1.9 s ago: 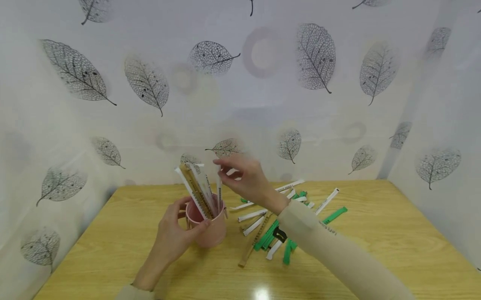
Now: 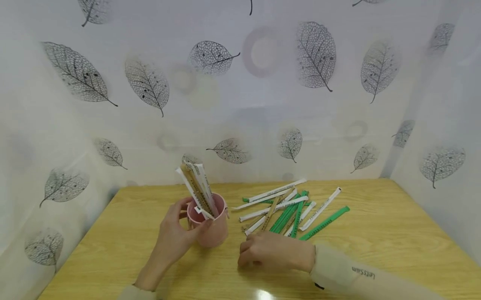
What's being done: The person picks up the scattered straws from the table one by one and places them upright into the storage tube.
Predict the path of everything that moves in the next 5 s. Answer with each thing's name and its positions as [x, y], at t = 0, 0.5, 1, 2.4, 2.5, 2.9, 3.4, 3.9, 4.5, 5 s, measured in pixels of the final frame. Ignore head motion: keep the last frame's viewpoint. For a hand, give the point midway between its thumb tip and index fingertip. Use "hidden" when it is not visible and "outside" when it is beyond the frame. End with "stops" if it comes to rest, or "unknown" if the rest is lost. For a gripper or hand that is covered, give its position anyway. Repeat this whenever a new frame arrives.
brown paper-wrapped straw: [264, 227] [269, 223] hidden [237, 174] [231, 172] [217, 170] [214, 189] [220, 197] [215, 192] [215, 192]
right hand: [246, 265] [240, 258] [240, 220] [234, 151] [232, 146] [220, 143] [212, 168] [216, 179] [225, 173] [243, 209]

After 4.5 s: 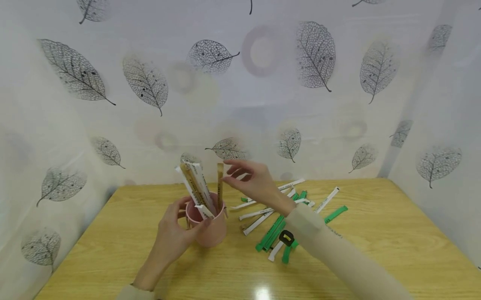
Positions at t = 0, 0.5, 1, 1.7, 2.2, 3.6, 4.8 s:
white paper-wrapped straw: [263, 211] [263, 211] [267, 211] [267, 191] [252, 182] [220, 193] [220, 194]
right hand: [224, 173] [242, 209] [243, 216] [241, 180] [241, 155] [214, 169] [229, 176]

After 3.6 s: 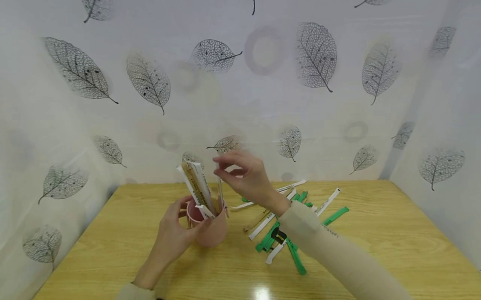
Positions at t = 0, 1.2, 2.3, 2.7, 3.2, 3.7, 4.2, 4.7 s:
green paper-wrapped straw: [291, 247] [291, 247] [287, 234] [289, 233] [280, 217] [259, 182] [240, 167] [229, 178]
right hand: [215, 168] [230, 175] [270, 198] [272, 193] [271, 173] [268, 145] [255, 135] [235, 150]

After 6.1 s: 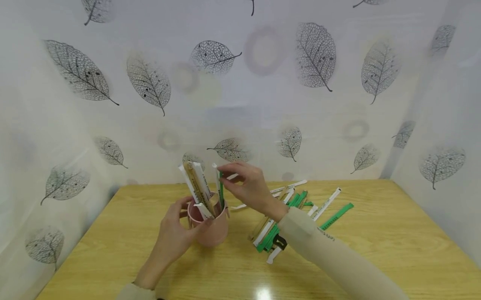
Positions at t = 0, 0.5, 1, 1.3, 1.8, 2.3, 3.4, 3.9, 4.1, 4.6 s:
white paper-wrapped straw: [267, 227] [267, 227] [267, 227] [276, 220] [279, 210] [278, 215] [248, 175] [234, 165] [229, 173] [223, 191]
right hand: [219, 176] [236, 181] [253, 228] [255, 243] [254, 239] [250, 217] [254, 142] [241, 134] [231, 143] [220, 171]

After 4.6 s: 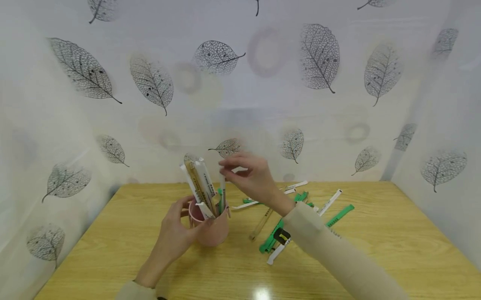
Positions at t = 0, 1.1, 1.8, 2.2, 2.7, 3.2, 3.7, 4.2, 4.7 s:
white paper-wrapped straw: [223, 191] [212, 187] stops
brown paper-wrapped straw: [267, 216] [267, 216] [271, 211] [275, 209] [271, 202] [265, 193] [259, 182] [237, 171] [226, 176]
right hand: [220, 171] [237, 189] [252, 236] [252, 239] [247, 223] [252, 187] [256, 157] [244, 141] [226, 150]

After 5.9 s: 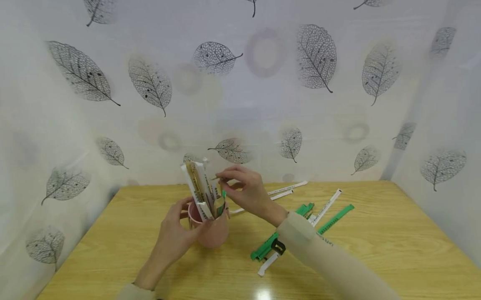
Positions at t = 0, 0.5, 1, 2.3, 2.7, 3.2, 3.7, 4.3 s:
brown paper-wrapped straw: [221, 196] [222, 191] [216, 187] stops
white paper-wrapped straw: [273, 258] [273, 258] [273, 258] [287, 242] [285, 235] [286, 227] [284, 208] [269, 188]
right hand: [218, 182] [221, 178] [243, 199] [268, 265] [263, 260] [257, 240] [266, 201] [265, 166]

